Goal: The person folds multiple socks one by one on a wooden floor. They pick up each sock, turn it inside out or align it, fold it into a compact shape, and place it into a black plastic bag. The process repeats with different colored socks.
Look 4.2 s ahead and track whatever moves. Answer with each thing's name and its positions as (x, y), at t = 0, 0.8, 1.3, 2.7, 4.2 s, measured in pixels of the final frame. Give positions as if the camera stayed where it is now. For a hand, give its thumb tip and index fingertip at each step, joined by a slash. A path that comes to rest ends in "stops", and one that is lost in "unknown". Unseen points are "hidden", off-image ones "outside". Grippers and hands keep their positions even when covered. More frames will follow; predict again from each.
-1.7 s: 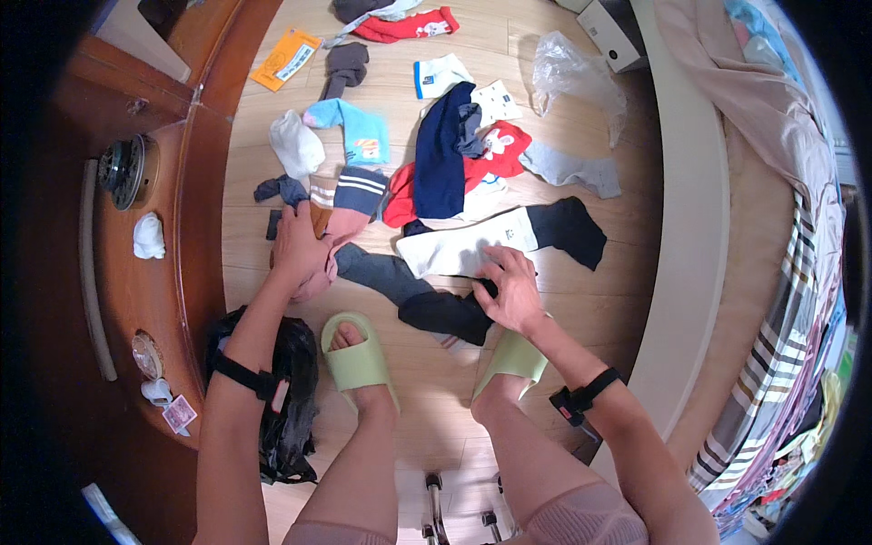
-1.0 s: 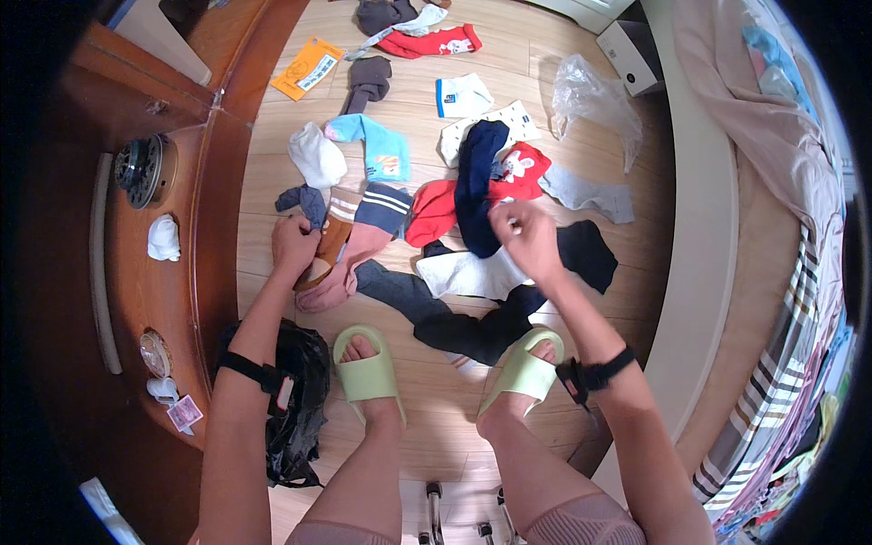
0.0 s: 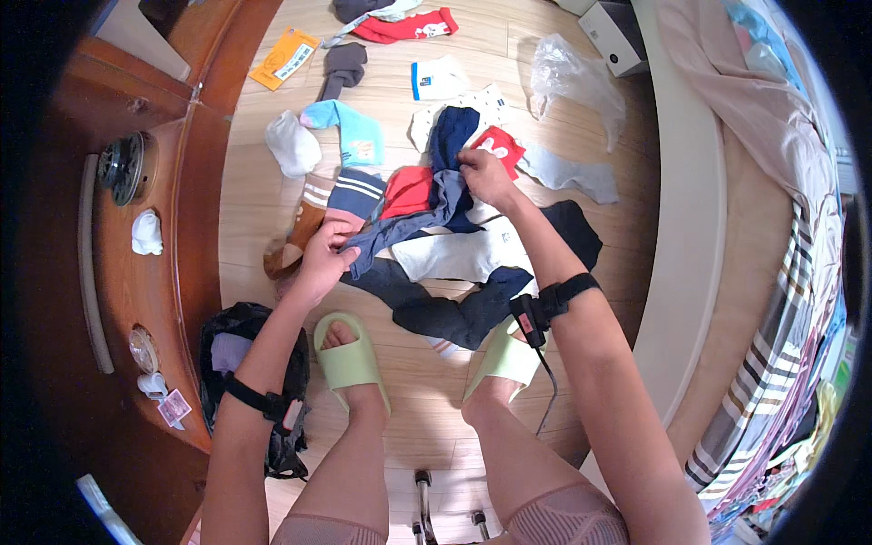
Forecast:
grey-blue sock: (381, 236) (360, 207) (374, 177) (381, 192) (379, 200)
grey-blue sock: (451, 188) (533, 148) (442, 166) (411, 212) (409, 228)
left hand: (359, 248)/(354, 227) (328, 200)/(318, 169) (381, 164)/(360, 165) (410, 210)/(413, 210) (407, 236)/(408, 225)
right hand: (465, 165)/(454, 157) (542, 128)/(546, 94) (429, 145)/(441, 106) (425, 221)/(433, 194) (427, 219)/(436, 192)

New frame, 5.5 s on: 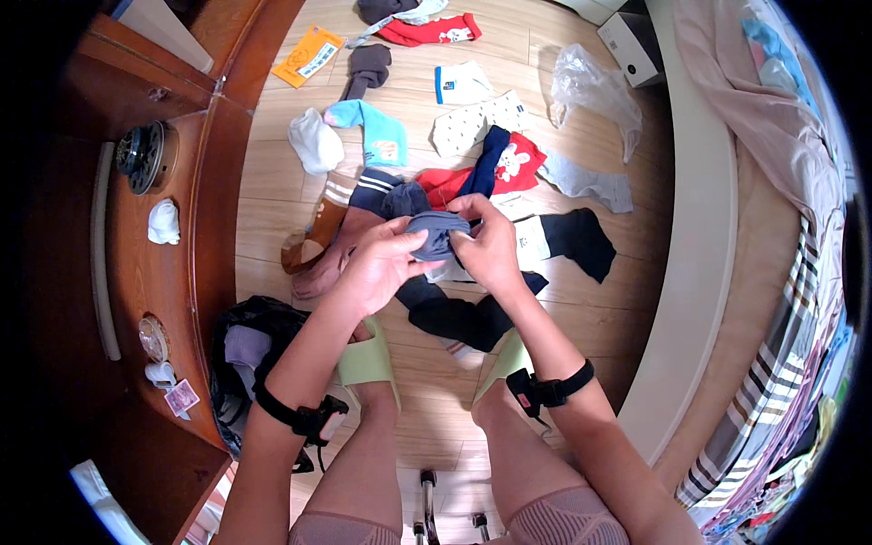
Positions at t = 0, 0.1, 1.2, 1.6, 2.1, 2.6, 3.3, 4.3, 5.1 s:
grey-blue sock: (405, 200) (405, 200) (405, 200) (405, 200) (405, 200) (405, 200) (410, 210) (475, 299) (468, 283)
grey-blue sock: (436, 234) (439, 235) (410, 219) (411, 227) (445, 262) (459, 256) (468, 290) hidden (470, 292)
left hand: (423, 232)/(431, 218) (423, 227)/(436, 217) (294, 191)/(319, 189) (280, 196)/(299, 198) (331, 230)/(347, 245) (332, 231)/(355, 234) (385, 256)/(379, 241) (415, 314)/(405, 309) (399, 286)/(390, 281)
right hand: (458, 227)/(459, 211) (455, 229)/(451, 216) (512, 200)/(508, 204) (531, 195)/(518, 199) (545, 230)/(555, 247) (568, 236)/(551, 239) (543, 257)/(548, 247) (555, 257)/(546, 248) (536, 262)/(549, 257)

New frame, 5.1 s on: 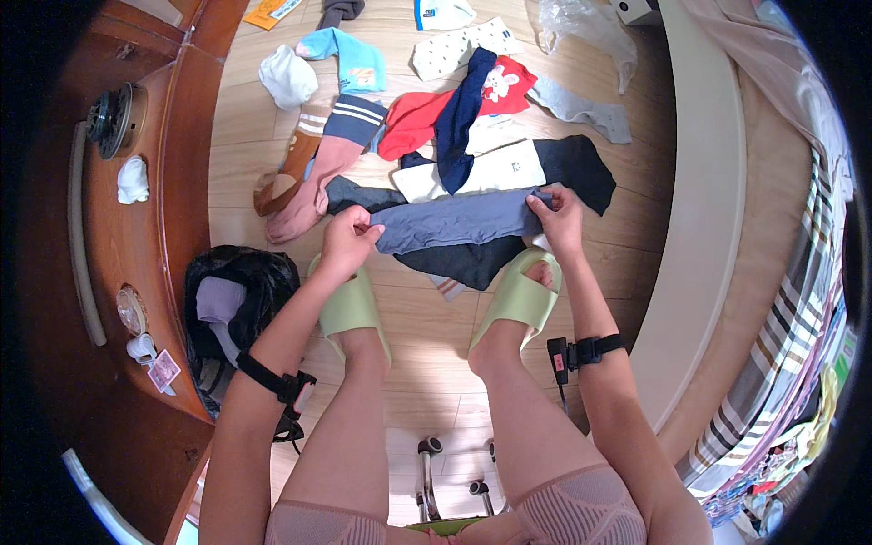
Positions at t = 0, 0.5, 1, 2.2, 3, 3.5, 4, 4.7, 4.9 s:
grey-blue sock: (456, 218) (457, 218) (442, 219) (427, 200) (415, 194) (399, 185) (413, 184) (392, 104) (432, 172)
grey-blue sock: (459, 226) (460, 225) (443, 225) (435, 207) (418, 200) (403, 191) (419, 191) (397, 113) (437, 181)
left hand: (382, 225)/(372, 221) (374, 225)/(365, 218) (392, 226)/(388, 225) (428, 212)/(417, 189) (407, 210)/(397, 198) (392, 199)/(383, 182) (388, 195)/(375, 183) (389, 207)/(399, 136) (420, 198)/(438, 182)
right hand: (529, 194)/(542, 191) (537, 194)/(542, 188) (456, 253)/(448, 212) (482, 197)/(470, 161) (459, 206)/(465, 191) (445, 206)/(448, 191) (488, 157)/(507, 147) (432, 114)/(402, 93) (445, 113)/(435, 108)

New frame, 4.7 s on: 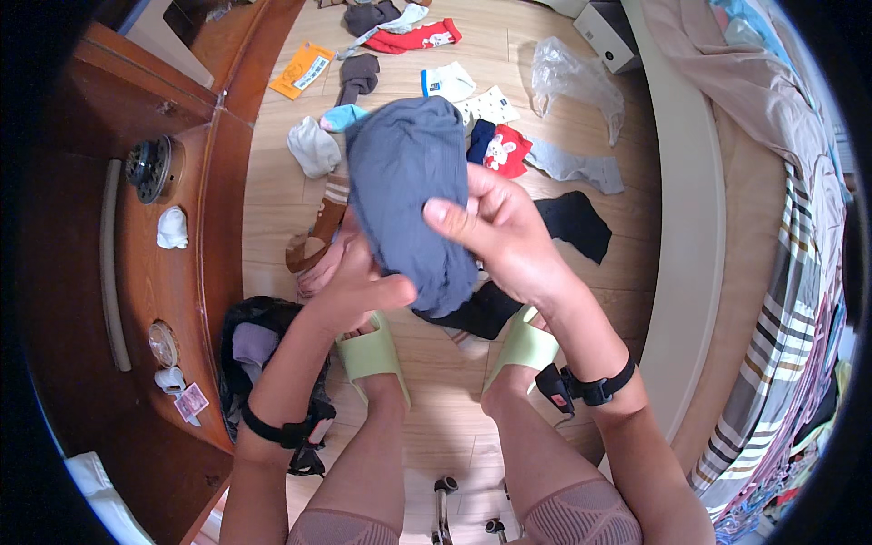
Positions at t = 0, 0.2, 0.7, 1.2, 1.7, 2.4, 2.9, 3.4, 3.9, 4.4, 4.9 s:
grey-blue sock: (406, 198) (440, 244) (428, 275) (397, 276) (412, 279) (439, 293) (417, 287) (429, 285) (421, 265) (417, 259) (432, 280)
grey-blue sock: (410, 204) (444, 250) (430, 280) (400, 281) (415, 284) (442, 298) (421, 291) (432, 289) (423, 268) (421, 263) (434, 283)
left hand: (406, 274)/(413, 213) (431, 264)/(446, 248) (423, 254)/(434, 256) (381, 234)/(425, 243) (423, 301)/(431, 265) (431, 290)/(449, 287) (397, 254)/(425, 257) (417, 284)/(430, 266) (428, 276)/(432, 262) (394, 249)/(411, 238) (401, 243)/(427, 241)
right hand: (435, 206)/(413, 187) (447, 195)/(440, 188) (437, 270)/(436, 242) (424, 325)/(410, 306) (434, 276)/(434, 237) (442, 274)/(436, 260) (455, 309)/(427, 276) (449, 271)/(443, 259) (435, 275)/(436, 258) (459, 238)/(439, 241) (425, 259)/(410, 266)

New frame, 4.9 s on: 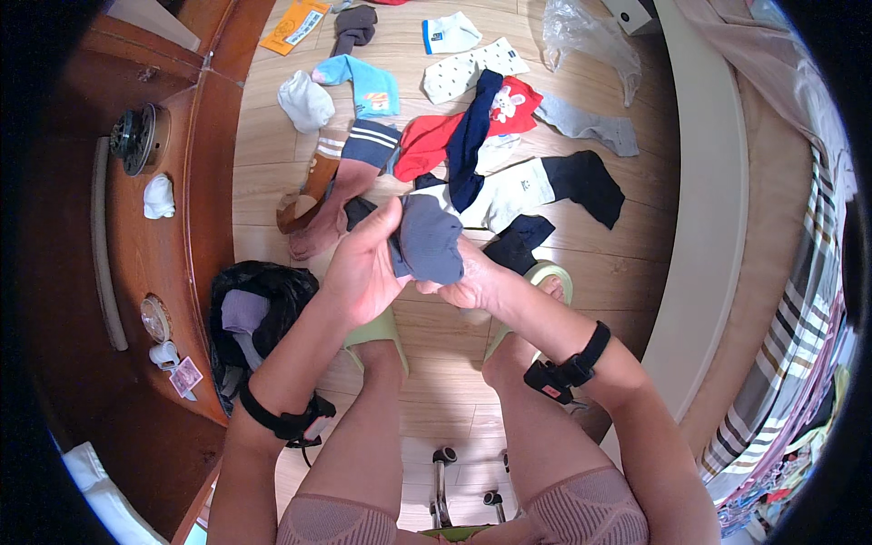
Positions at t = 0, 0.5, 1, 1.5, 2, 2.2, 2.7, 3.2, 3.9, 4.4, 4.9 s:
grey-blue sock: (428, 240) (427, 232) (420, 249) (256, 302) (255, 348) hidden hidden hidden hidden hidden hidden
grey-blue sock: (431, 244) (431, 236) (424, 252) (259, 304) (256, 352) hidden hidden hidden hidden hidden hidden
navy blue sock: (469, 139) (469, 139) (469, 139) (469, 139) (469, 139) (469, 139) (469, 139) (469, 139) (469, 139) (469, 139) (436, 124)
brown sock with letter P: (316, 180) (316, 180) (316, 180) (316, 180) (316, 180) (316, 180) (295, 173) (271, 175) (408, 135) (405, 152) (393, 150)
black sock: (450, 278) (450, 278) (450, 278) (450, 278) (450, 278) (450, 278) (439, 268) (442, 246) (453, 175) (478, 184) (478, 184)
left hand: (393, 199)/(422, 197) (412, 244)/(401, 203) (356, 239)/(342, 202) (241, 299)/(241, 281) (233, 311)/(225, 300) (303, 230)/(290, 204) (280, 160)/(280, 160) (244, 147)/(245, 147) (383, 168)/(381, 139) (379, 196)/(376, 146) (428, 154)/(431, 148)
right hand: (420, 217)/(405, 225) (438, 211)/(438, 212) (430, 232)/(433, 225) (434, 243)/(430, 247) (437, 249)/(433, 248) (439, 247)/(434, 244) (446, 265)/(438, 240) (466, 254)/(446, 239) (472, 181)/(465, 156) (476, 122)/(499, 114) (425, 162)/(427, 154)

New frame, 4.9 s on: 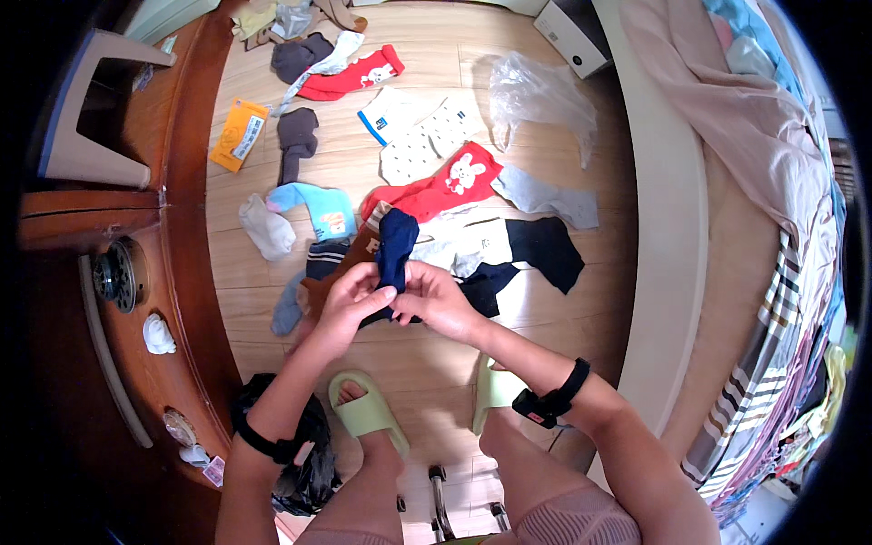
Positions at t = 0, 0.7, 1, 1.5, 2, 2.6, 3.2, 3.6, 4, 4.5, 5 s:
navy blue sock: (394, 252) (392, 336) (414, 349) (402, 333) (399, 355) (365, 353) (381, 335) (384, 327) (370, 322) (390, 306) (388, 344)
left hand: (391, 287)/(393, 271) (390, 351)/(402, 315) (414, 380)/(418, 346) (347, 352)/(348, 347) (396, 367)/(383, 365) (370, 351)/(378, 354) (372, 333)/(366, 327) (366, 313)/(354, 302) (368, 310)/(348, 303) (390, 320)/(391, 314) (360, 303)/(376, 319)
right hand: (390, 297)/(390, 288) (399, 365)/(392, 351) (418, 323)/(414, 318) (464, 301)/(459, 293) (418, 359)/(416, 349) (381, 368)/(374, 349) (402, 308)/(391, 324) (393, 340)/(399, 335) (384, 335)/(385, 314) (411, 302)/(411, 284) (397, 342)/(388, 339)

